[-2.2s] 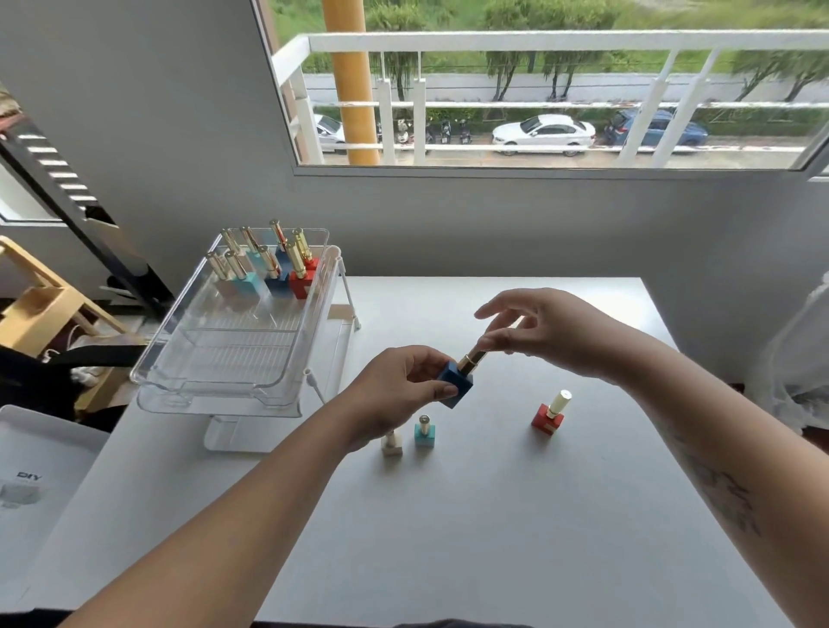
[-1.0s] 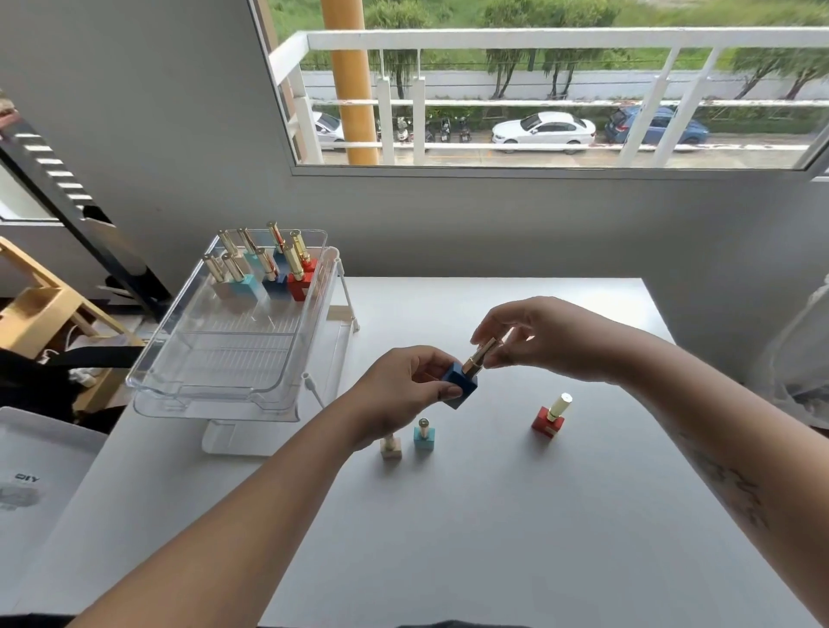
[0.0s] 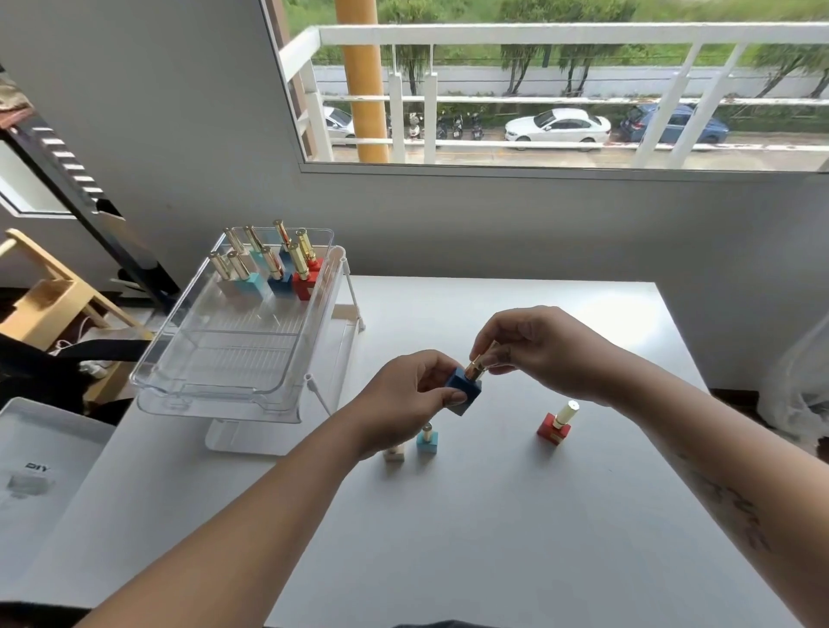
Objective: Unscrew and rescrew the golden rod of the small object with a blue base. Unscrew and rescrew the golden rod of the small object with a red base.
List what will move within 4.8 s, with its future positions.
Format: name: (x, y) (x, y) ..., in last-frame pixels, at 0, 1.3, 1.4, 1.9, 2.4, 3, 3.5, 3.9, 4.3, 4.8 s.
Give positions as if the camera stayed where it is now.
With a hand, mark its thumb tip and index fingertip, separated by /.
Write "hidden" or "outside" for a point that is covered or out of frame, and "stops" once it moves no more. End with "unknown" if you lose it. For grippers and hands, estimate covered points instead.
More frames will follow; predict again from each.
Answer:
dark blue nail polish bottle with gold cap: (466, 385) (468, 428) stops
red nail polish bottle with gold cap: (557, 425) (557, 425) (557, 425) (557, 425) (557, 425) (558, 423) (576, 419) (551, 383) (494, 366) (473, 358)
left hand: (456, 395)/(468, 381) (401, 540)/(390, 484) (402, 542)/(391, 485) (439, 573)/(426, 518) (548, 484)/(522, 431) (559, 430)/(552, 416) (573, 429)/(573, 423) (543, 390)/(550, 381) (480, 376)/(494, 367) (461, 366)/(473, 353)
right hand: (490, 352)/(479, 359) (475, 417)/(462, 414) (474, 418)/(460, 414) (494, 425)/(492, 403) (582, 412)/(591, 393) (572, 410)/(562, 399) (596, 382)/(582, 377) (575, 331)/(557, 328) (526, 309)/(506, 310) (486, 301)/(486, 293)

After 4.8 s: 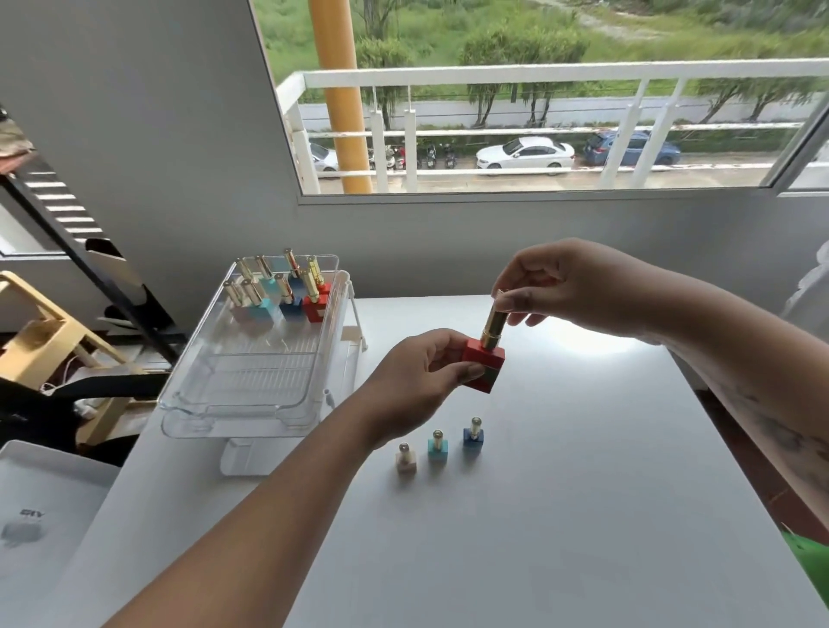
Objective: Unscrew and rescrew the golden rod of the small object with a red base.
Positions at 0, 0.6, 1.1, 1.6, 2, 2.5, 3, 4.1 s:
red nail polish bottle with gold cap: (484, 357) (498, 351) (506, 345) (507, 334) (502, 337) (495, 334) (495, 323) (491, 326)
left hand: (474, 366)/(484, 354) (487, 360)/(496, 347) (493, 355)/(500, 340) (492, 345)/(500, 330) (489, 348)/(497, 337) (482, 343)/(492, 333) (482, 331)/(491, 322) (484, 336)/(484, 323)
right hand: (495, 305)/(493, 299) (516, 304)/(521, 302) (526, 306)/(521, 301) (532, 299)/(512, 285) (524, 303)/(511, 294) (518, 293)/(507, 293) (512, 279)/(498, 277) (500, 285)/(492, 283)

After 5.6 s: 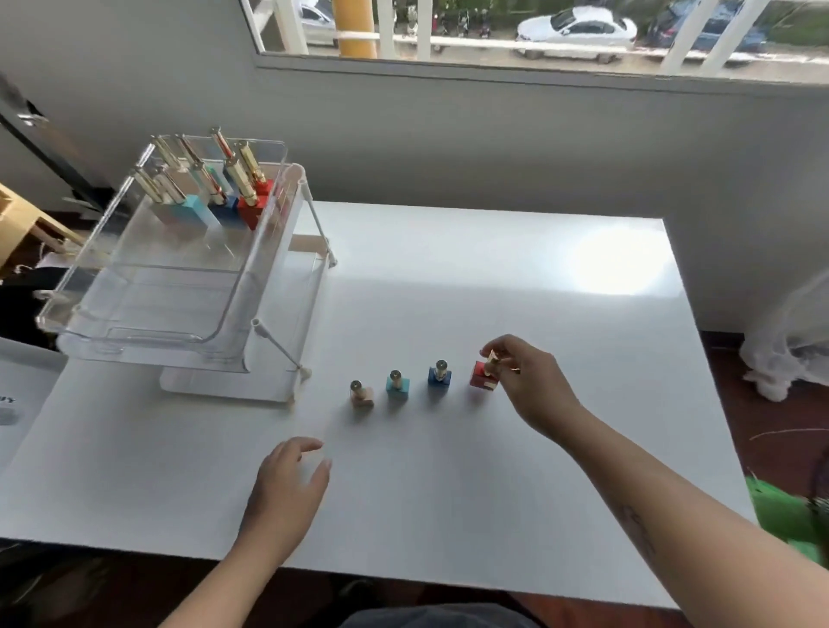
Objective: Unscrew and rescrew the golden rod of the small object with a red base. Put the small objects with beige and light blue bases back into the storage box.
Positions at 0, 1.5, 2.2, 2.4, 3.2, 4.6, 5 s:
beige nail polish bottle with gold cap: (360, 395) (355, 395) (351, 384) (343, 350) (93, 201) (132, 231) (132, 231)
light blue nail polish bottle with gold cap: (396, 385) (396, 385) (387, 364) (382, 307) (169, 205) (166, 238) (166, 238)
left hand: (325, 462)/(325, 451) (369, 403)/(360, 377) (363, 382)/(364, 376) (356, 348)/(354, 329) (90, 183)/(82, 165) (97, 129)/(96, 127) (254, 125)/(250, 131)
right hand: (496, 364)/(483, 359) (396, 402)/(405, 393) (389, 357)/(386, 352) (381, 296)/(383, 292) (123, 169)/(152, 163) (133, 157)/(152, 147) (318, 149)/(322, 160)

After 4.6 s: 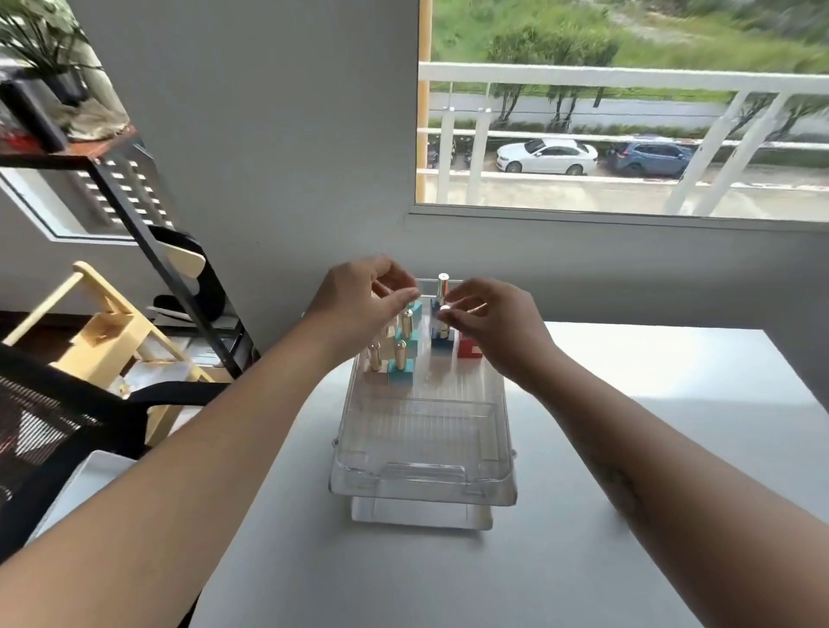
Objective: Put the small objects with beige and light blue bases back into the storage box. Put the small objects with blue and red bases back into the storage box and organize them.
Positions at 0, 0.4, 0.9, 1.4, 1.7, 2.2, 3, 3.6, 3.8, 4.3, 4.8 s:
dark blue nail polish bottle with gold cap: (629, 499) (629, 499) (629, 499) (631, 495) (635, 497) (630, 373) (441, 355) (448, 368) (448, 369) (448, 366) (450, 361)
red nail polish bottle with gold cap: (677, 493) (677, 493) (677, 493) (677, 492) (678, 490) (669, 356) (483, 345) (476, 367) (476, 369) (477, 367) (478, 359)
left hand: (419, 292)/(414, 289) (574, 293)/(565, 296) (699, 409)/(683, 389) (662, 504)/(657, 483) (656, 488)/(657, 485) (660, 349)/(652, 344) (451, 335)/(448, 329) (460, 347)/(453, 335) (457, 352)/(452, 336) (454, 356)/(455, 335) (455, 348)/(455, 331)
right hand: (438, 311)/(445, 301) (599, 304)/(599, 312) (729, 392)/(716, 390) (694, 486)/(689, 477) (698, 475)/(694, 474) (697, 328)/(692, 323) (487, 311)/(485, 302) (481, 338)/(480, 336) (476, 349)/(474, 328) (481, 346)/(479, 333) (492, 336)/(481, 325)

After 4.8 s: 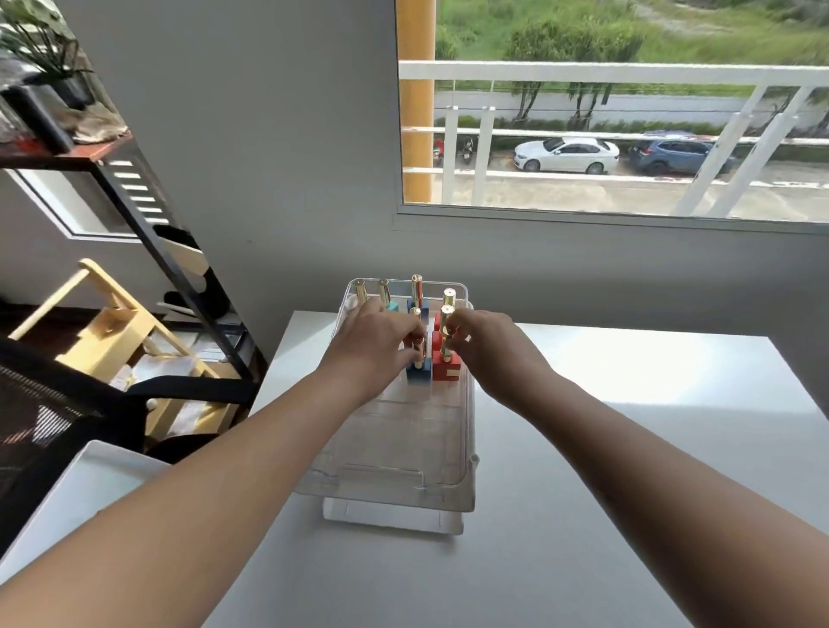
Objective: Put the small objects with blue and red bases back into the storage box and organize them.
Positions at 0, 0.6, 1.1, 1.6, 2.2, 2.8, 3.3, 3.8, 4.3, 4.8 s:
dark blue nail polish bottle with gold cap: (418, 364) (418, 342) (415, 329) (415, 321) (419, 318) (425, 320) (422, 318) stops
red nail polish bottle with gold cap: (446, 363) (443, 342) (439, 328) (437, 320) (440, 320) (447, 322) (447, 319) stops
beige nail polish bottle with gold cap: (341, 367) (341, 367) (341, 367) (341, 367) (341, 367) (341, 367) (341, 367) (341, 367) (342, 361) (356, 349)
light blue nail polish bottle with gold cap: (372, 373) (372, 373) (372, 373) (372, 373) (372, 373) (372, 373) (372, 373) (372, 373) (368, 367) (376, 353)
left hand: (421, 351)/(422, 334) (417, 328)/(419, 314) (416, 315)/(420, 299) (418, 305)/(419, 290) (410, 322)/(403, 283) (417, 318)/(411, 300) (430, 327)/(420, 290) (359, 348)/(348, 321) (346, 368)/(338, 352) (350, 352)/(348, 341)
right hand: (458, 340)/(448, 328) (448, 317)/(450, 312) (449, 307)/(449, 303) (450, 296)/(447, 293) (447, 323)/(455, 300) (455, 324)/(459, 320) (450, 324)/(455, 308) (410, 338)/(408, 332) (376, 380)/(383, 362) (375, 363)/(380, 351)

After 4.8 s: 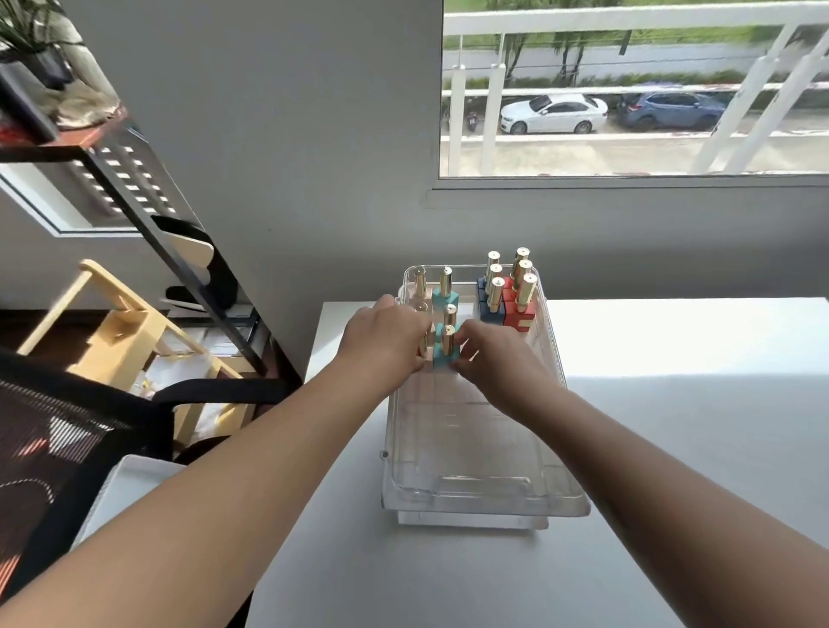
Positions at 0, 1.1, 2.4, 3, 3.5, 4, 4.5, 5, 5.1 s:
beige nail polish bottle with gold cap: (426, 346) (426, 328) (423, 309) stops
light blue nail polish bottle with gold cap: (447, 348) (448, 321) (446, 309) stops
left hand: (420, 350)/(421, 339) (433, 335)/(428, 288) (419, 311)/(405, 285) (425, 312)/(405, 287) (420, 316)/(406, 291) (424, 315)/(406, 288) (424, 332)/(410, 305) (443, 331)/(441, 337) (444, 331)/(444, 334)
right hand: (450, 360)/(453, 346) (446, 336)/(450, 318) (444, 322)/(442, 295) (439, 322)/(444, 296) (439, 320)/(444, 278) (457, 326)/(457, 296) (468, 336)/(465, 321) (488, 338)/(482, 334) (486, 341)/(475, 327)

